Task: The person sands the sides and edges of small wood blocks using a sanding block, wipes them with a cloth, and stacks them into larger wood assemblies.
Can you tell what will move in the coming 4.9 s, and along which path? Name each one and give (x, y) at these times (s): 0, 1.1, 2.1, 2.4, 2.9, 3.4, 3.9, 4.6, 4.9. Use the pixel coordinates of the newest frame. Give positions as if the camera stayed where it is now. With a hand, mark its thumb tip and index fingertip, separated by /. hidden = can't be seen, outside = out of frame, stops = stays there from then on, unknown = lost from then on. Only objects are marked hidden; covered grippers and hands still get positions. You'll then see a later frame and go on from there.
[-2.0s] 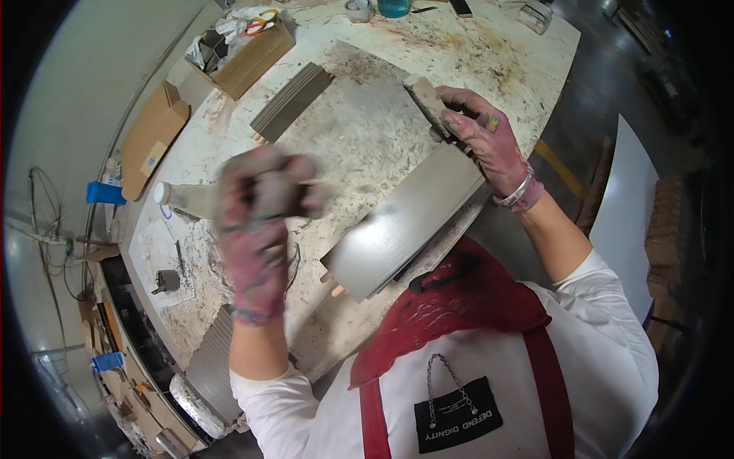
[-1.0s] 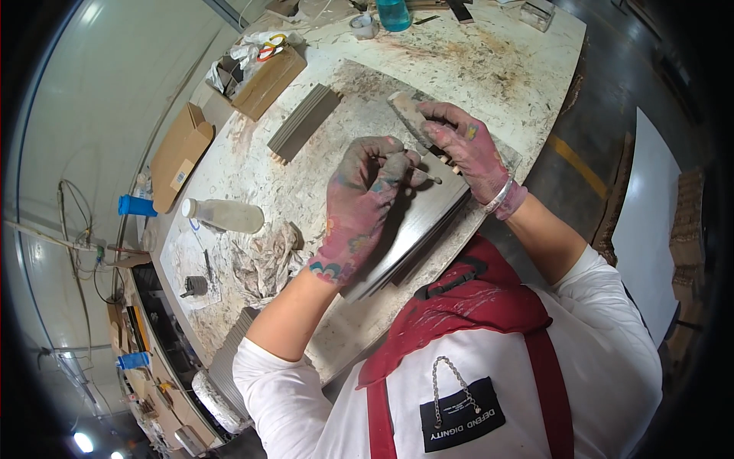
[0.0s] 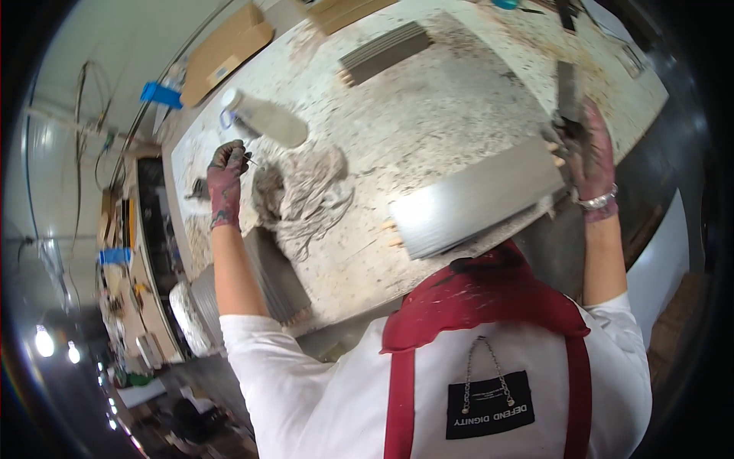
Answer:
sanding block: (568, 92) (548, 79) (583, 87) (612, 102) (614, 102) (574, 87) (504, 104) (495, 107) (575, 78)
stained white cloth: (302, 195) (531, 174) (534, 151) (530, 158) (403, 123) (322, 174) (318, 151) stops
left hand: (239, 148)/(240, 143) (551, 188)/(547, 125) (556, 138)/(548, 115) (548, 146)/(547, 110) (394, 102)/(382, 82) (331, 146)/(334, 117) (424, 256)/(429, 168) (486, 214)/(468, 135) (363, 77)/(372, 67)
right hand: (588, 106)/(571, 92) (567, 93)/(550, 79) (599, 105)/(586, 88) (628, 130)/(616, 107) (630, 129)/(615, 103) (595, 104)/(579, 91) (531, 120)/(510, 94) (522, 125)/(506, 91) (607, 105)/(581, 68)

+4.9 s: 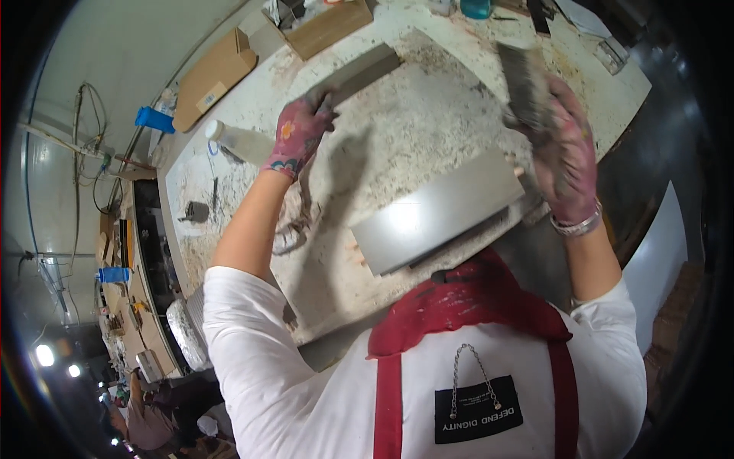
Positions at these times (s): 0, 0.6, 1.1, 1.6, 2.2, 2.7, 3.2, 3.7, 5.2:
sanding block: (523, 84) (520, 104) (496, 103) (478, 113) (465, 118) (497, 132) (491, 112) (413, 106) (305, 26)
grey wood slat with dowels: (359, 78) (374, 80) (410, 143) (413, 124) (437, 149) (438, 150) (447, 137) (392, 107) (308, 160)
grey wood slat with dowels: (356, 72) (367, 72) (401, 117) (390, 101) (377, 130) stops
grey wood slat with dowels: (351, 67) (361, 68) (387, 102) (371, 108) stops
left hand: (328, 103)/(337, 93) (357, 98)/(340, 76) (398, 158)/(387, 113) (416, 142)/(392, 103) (432, 170)/(421, 128) (434, 167)/(424, 131) (444, 151)/(427, 107) (377, 80)/(393, 82) (288, 132)/(330, 106)
right hand: (557, 106)/(532, 71) (538, 111)/(522, 106) (510, 109)/(501, 105) (486, 112)/(485, 107) (469, 122)/(474, 113) (505, 135)/(503, 128) (498, 119)/(498, 107) (442, 123)/(421, 93) (328, 28)/(314, 6)

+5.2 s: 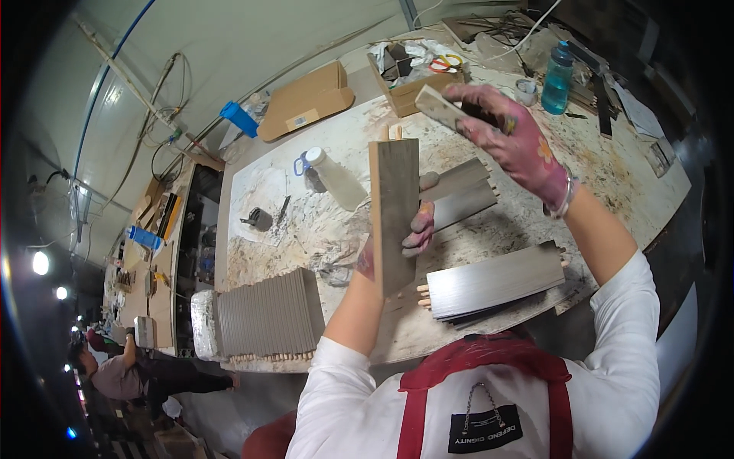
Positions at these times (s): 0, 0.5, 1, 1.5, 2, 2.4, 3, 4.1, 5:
sanding block: (444, 111) (431, 166) (452, 139) (433, 165) (462, 155) (451, 120) (411, 227) (439, 138) (405, 230)
grey wood slat with dowels: (396, 215) (401, 218) (413, 217) (409, 196) (426, 189) (418, 183) (413, 177) (404, 205) (387, 192)
left hand: (395, 188)/(433, 177) (402, 204)/(411, 201) (391, 196)/(399, 189) (416, 199)/(399, 187) (421, 186)/(412, 183) (408, 176)/(399, 165) (392, 160)/(395, 147) (384, 167)/(402, 160) (364, 168)/(405, 160)
right hand: (462, 122)/(451, 95) (446, 183)/(440, 152) (461, 151)/(458, 128) (450, 191)/(445, 151) (483, 178)/(475, 140) (468, 143)/(464, 106) (444, 240)/(417, 219) (460, 157)/(445, 129) (436, 246)/(410, 213)

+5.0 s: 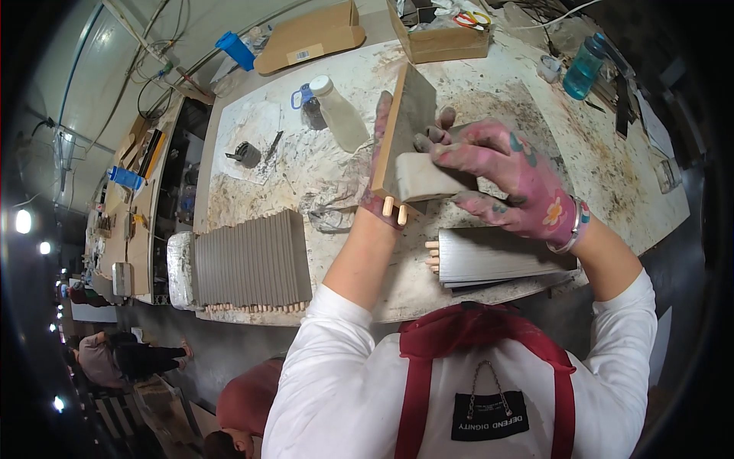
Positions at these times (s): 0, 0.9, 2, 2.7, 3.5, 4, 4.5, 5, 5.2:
sanding block: (432, 177) (547, 185) (646, 201) (589, 175) (531, 185) (516, 168) (479, 192) (520, 181) (554, 164)
grey wood slat with dowels: (405, 132) (409, 141) (583, 237) (506, 263) stops
grey wood slat with dowels: (481, 164) (481, 164) (481, 164) (481, 164) (479, 166) (488, 176) (476, 175) (478, 178) (488, 174)
left hand: (382, 101)/(430, 100) (386, 99)/(452, 105) (529, 243)/(584, 221) (521, 288)/(544, 205) (466, 197)/(469, 162) (470, 202)/(478, 172) (457, 180)/(468, 167) (457, 178)/(472, 169) (478, 192)/(482, 166)
right hand: (464, 201)/(442, 157) (557, 217)/(561, 166) (660, 229)/(648, 194) (603, 191)/(589, 180) (534, 196)/(539, 182) (517, 178)/(521, 161) (492, 205)/(478, 186) (530, 188)/(516, 175) (565, 172)/(559, 153)

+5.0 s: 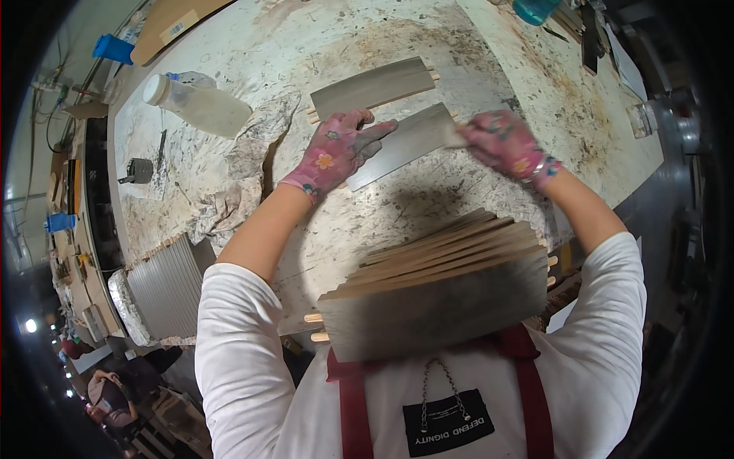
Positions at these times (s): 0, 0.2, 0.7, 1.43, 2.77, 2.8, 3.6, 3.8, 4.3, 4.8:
sanding block: (461, 135) (509, 112) (360, 128) (405, 81) (342, 164) (337, 170) (400, 115) (481, 99) (446, 92) (444, 94)
grey wood slat with dowels: (399, 146) (413, 139) (389, 143) (398, 156) (387, 141) (386, 140) (376, 143) (382, 137) (394, 134) (410, 129)
left hand: (373, 142)/(392, 127) (404, 157)/(406, 122) (416, 159)/(430, 149) (419, 174)/(420, 138) (434, 178)/(427, 148) (435, 175)/(425, 147) (416, 193)/(418, 151) (394, 176)/(398, 151) (370, 151)/(365, 117) (432, 137)/(410, 105)
right hand: (475, 143)/(456, 128) (525, 123)/(516, 98) (375, 136)/(358, 112) (418, 86)/(411, 70) (365, 159)/(351, 139) (349, 169)/(340, 151) (412, 118)/(401, 101) (490, 107)/(483, 90) (463, 93)/(452, 90) (458, 97)/(449, 89)

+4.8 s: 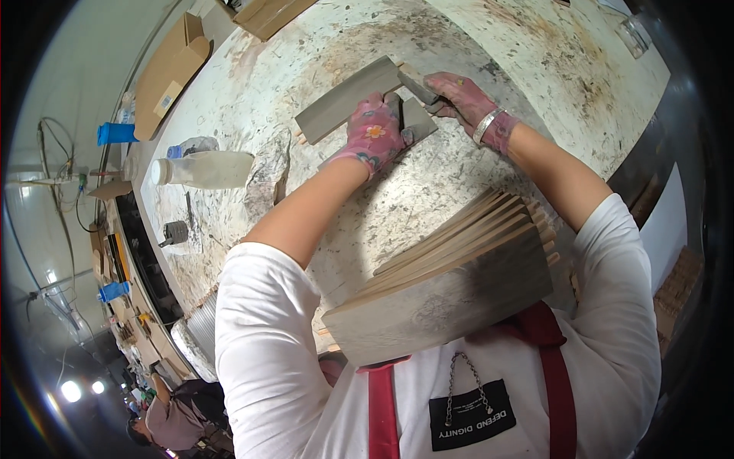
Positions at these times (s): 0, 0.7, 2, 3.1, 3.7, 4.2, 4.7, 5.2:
sanding block: (417, 85) (423, 81) (405, 80) (393, 89) (485, 57) (486, 88) (437, 63) (466, 117)
grey wood slat with dowels: (396, 131) (392, 131) (375, 151) (380, 151) (417, 246) (432, 300) stops
grey wood slat with dowels: (347, 99) (347, 99) (347, 99) (347, 99) (347, 99) (347, 99) (382, 124) (384, 125)
left hand: (422, 130)/(391, 106) (410, 132)/(396, 99) (338, 174)/(325, 155) (329, 151)/(328, 136) (362, 329)/(329, 237) (318, 116)/(296, 77) (371, 162)/(363, 125) (369, 164)/(361, 129)
right hand: (430, 83)/(421, 78) (440, 78)/(430, 76) (418, 77)/(410, 74) (409, 84)/(400, 83) (506, 56)/(492, 58) (504, 91)/(495, 91) (440, 69)/(440, 52) (470, 123)/(466, 104)

